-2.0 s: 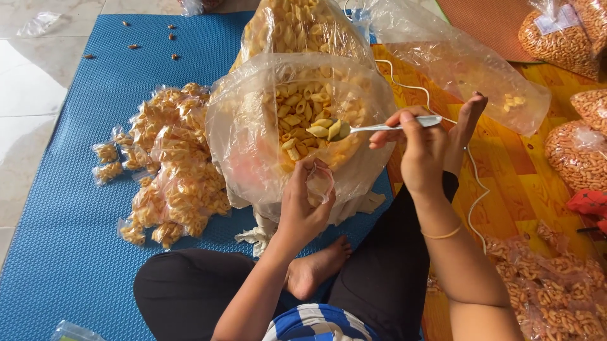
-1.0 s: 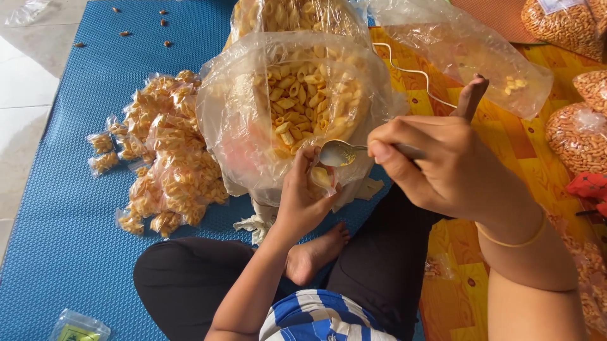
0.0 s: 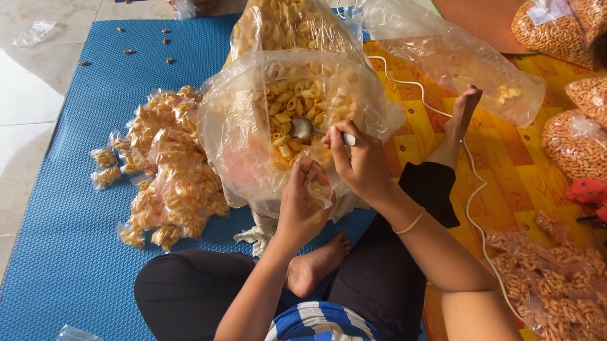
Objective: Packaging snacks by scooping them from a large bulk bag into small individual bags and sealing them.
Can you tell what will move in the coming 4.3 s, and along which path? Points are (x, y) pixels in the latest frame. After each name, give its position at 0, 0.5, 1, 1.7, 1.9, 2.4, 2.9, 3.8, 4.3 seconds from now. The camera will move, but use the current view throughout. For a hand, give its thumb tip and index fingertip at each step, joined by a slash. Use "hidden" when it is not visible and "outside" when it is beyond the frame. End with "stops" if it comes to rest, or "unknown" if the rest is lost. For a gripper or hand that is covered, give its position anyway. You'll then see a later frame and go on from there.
metal spoon: (322, 133) (339, 127) (376, 154) (360, 186) (368, 183) (370, 125) (321, 122) (372, 170) (367, 189)
left hand: (334, 195)/(323, 173) (332, 192)/(320, 169) (335, 186)/(315, 162) (339, 183)/(317, 157) (338, 184)/(317, 160) (337, 186)/(321, 168) (338, 188)/(322, 167) (338, 191)/(315, 159) (337, 192)/(319, 166)
right hand: (334, 129)/(327, 139) (359, 117)/(348, 128) (409, 135)/(398, 153) (375, 196)/(366, 203) (390, 195)/(376, 199) (383, 113)/(377, 130) (331, 119)/(325, 128) (394, 167)/(385, 173) (380, 211)/(382, 206)

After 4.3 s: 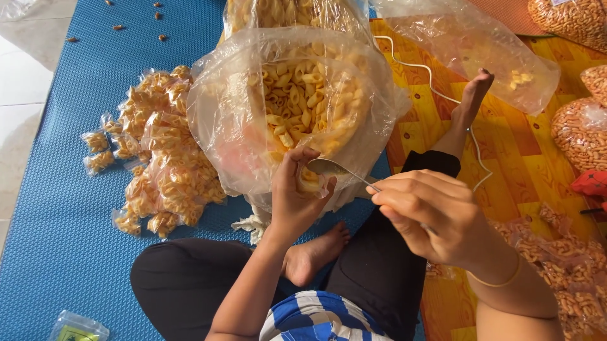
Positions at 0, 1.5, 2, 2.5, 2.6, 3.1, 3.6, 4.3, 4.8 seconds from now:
metal spoon: (365, 182) (320, 114) (362, 160) (357, 199) (360, 202) (368, 214) (347, 223) (360, 208) (360, 225)
small clear bag of snacks: (310, 178) (302, 184) (299, 177) (307, 188) (308, 190) (309, 200) (322, 201) (329, 209) (297, 216)
left hand: (334, 182)/(316, 154) (328, 178)/(311, 162) (326, 173)/(289, 140) (330, 182)/(300, 151) (333, 185)/(302, 153) (332, 235)/(304, 161) (323, 197)/(327, 187) (329, 194)/(327, 196) (280, 212)/(293, 206)
right hand: (379, 206)/(381, 201) (346, 93)/(336, 111) (387, 157)/(373, 168) (386, 234)/(369, 222) (388, 235)/(372, 221) (335, 215)/(344, 197) (335, 193)/(328, 193) (332, 195)/(331, 192) (349, 206)/(348, 215)

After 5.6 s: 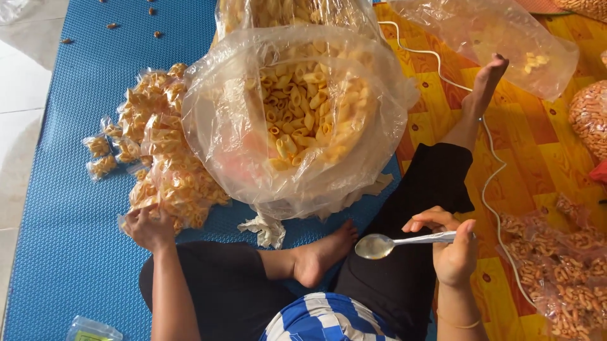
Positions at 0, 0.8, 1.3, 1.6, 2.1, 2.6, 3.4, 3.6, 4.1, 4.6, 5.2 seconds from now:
metal spoon: (408, 241) (420, 234) (420, 239) (422, 240) (422, 242) (423, 243) (418, 237) stops
small clear bag of snacks: (135, 220) (150, 240) stops
small clear zip bag: hidden hidden hidden hidden hidden hidden hidden hidden hidden (307, 222) (311, 239)
left hand: (163, 203)/(156, 206) (215, 186)/(203, 172) (270, 164)/(231, 130) (252, 175)/(253, 152) (267, 210)/(270, 202) (285, 189)/(290, 169) (293, 185)/(301, 170) (294, 186)/(303, 172) (300, 209)/(311, 199) (301, 208)/(313, 201) (295, 241)/(308, 231)
right hand: (472, 221)/(415, 219) (504, 227)/(436, 215) (500, 228)/(435, 216) (500, 229)/(435, 219) (501, 232)/(436, 221) (501, 232)/(437, 222) (492, 224)/(430, 218) (493, 224)/(431, 218) (494, 225)/(427, 219) stops

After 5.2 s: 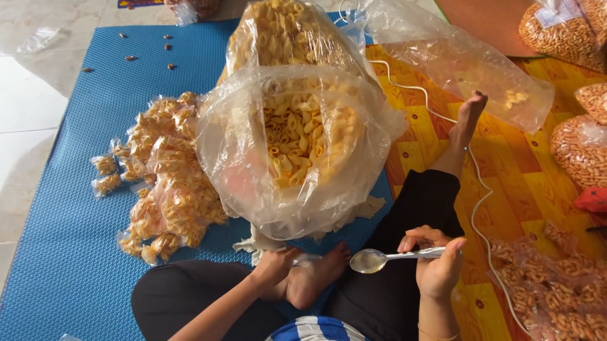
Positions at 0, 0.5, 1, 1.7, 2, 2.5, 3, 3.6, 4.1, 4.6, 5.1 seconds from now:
metal spoon: (399, 256) (390, 250) (376, 250) (353, 239) (333, 266) (342, 253) (341, 242) (347, 246) (338, 250) (349, 242) (361, 234)
small clear zip bag: (303, 260) (292, 255) (282, 276) (293, 223) (304, 237) (304, 209) (304, 205) (304, 220) (306, 225) (313, 216) (330, 234)
left hand: (288, 261)/(301, 251) (287, 256)/(285, 236) (283, 259)/(278, 266) (257, 226)/(236, 223) (331, 254)/(307, 228) (293, 221)/(299, 216) (300, 217)/(297, 218) (313, 239)/(295, 242) (309, 233)/(312, 213) (311, 217)/(316, 200) (345, 252)/(332, 191)
right hand: (466, 241)/(408, 236) (459, 239)/(401, 234) (448, 242)/(387, 236) (319, 234)/(328, 236) (302, 256)/(306, 239) (313, 227)/(318, 223) (314, 226)/(320, 207) (318, 238)/(320, 229) (311, 251)/(314, 223) (329, 222)/(314, 221) (342, 221)/(324, 232)

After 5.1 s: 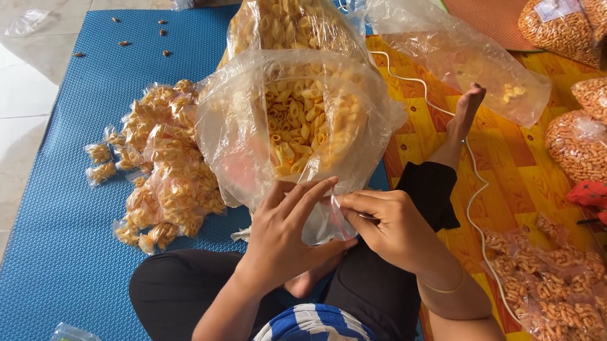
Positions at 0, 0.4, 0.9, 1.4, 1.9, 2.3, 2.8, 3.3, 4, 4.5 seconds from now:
metal spoon: (365, 217) (353, 220) (355, 225) (427, 136) (334, 149) (319, 149) (327, 146) (335, 147) (375, 140) (346, 155)
small clear zip bag: (334, 218) (330, 216) (330, 226) (325, 232) (317, 224) (310, 217) (305, 212) (304, 216) (219, 232) (254, 226)
left hand: (348, 237)/(336, 175) (333, 221)/(335, 190) (346, 225)/(337, 198) (341, 239)/(334, 211) (330, 235)/(324, 202) (329, 221)/(317, 204) (326, 213)/(315, 196) (324, 216)/(313, 199) (241, 227)/(227, 215) (279, 223)/(266, 208)
right hand: (345, 205)/(328, 216) (334, 215)/(337, 226) (333, 225)/(332, 219) (482, 100)/(431, 110) (339, 148)/(338, 152) (328, 135)/(321, 156) (338, 155)/(328, 160) (347, 142)/(338, 158) (416, 138)/(387, 147) (358, 156)/(350, 165)

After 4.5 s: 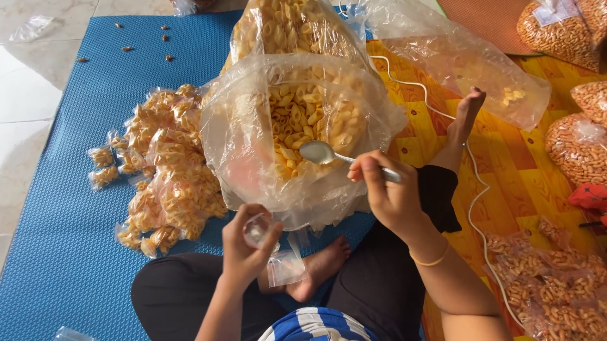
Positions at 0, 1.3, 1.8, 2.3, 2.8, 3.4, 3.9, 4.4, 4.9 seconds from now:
metal spoon: (349, 160) (363, 188) (354, 141) (329, 145) (340, 143) (378, 170) (341, 220) (365, 132) (333, 134)
small clear zip bag: (258, 230) (323, 205) (318, 206) (318, 205) (318, 203) (318, 198) (329, 202) (325, 200) (324, 197)
left hand: (282, 228)/(270, 213) (339, 205)/(322, 182) (342, 202)/(324, 188) (341, 199)/(324, 187) (341, 198)/(322, 186) (341, 195)/(320, 178) (355, 207)/(339, 186) (349, 194)/(334, 184) (347, 193)/(333, 180)
right hand: (362, 161)/(353, 170) (374, 165)/(372, 201) (364, 128)/(362, 153) (341, 133)/(337, 158) (366, 122)/(350, 149) (409, 132)/(487, 92) (323, 230)/(347, 233) (386, 125)/(368, 143) (342, 129)/(336, 141)

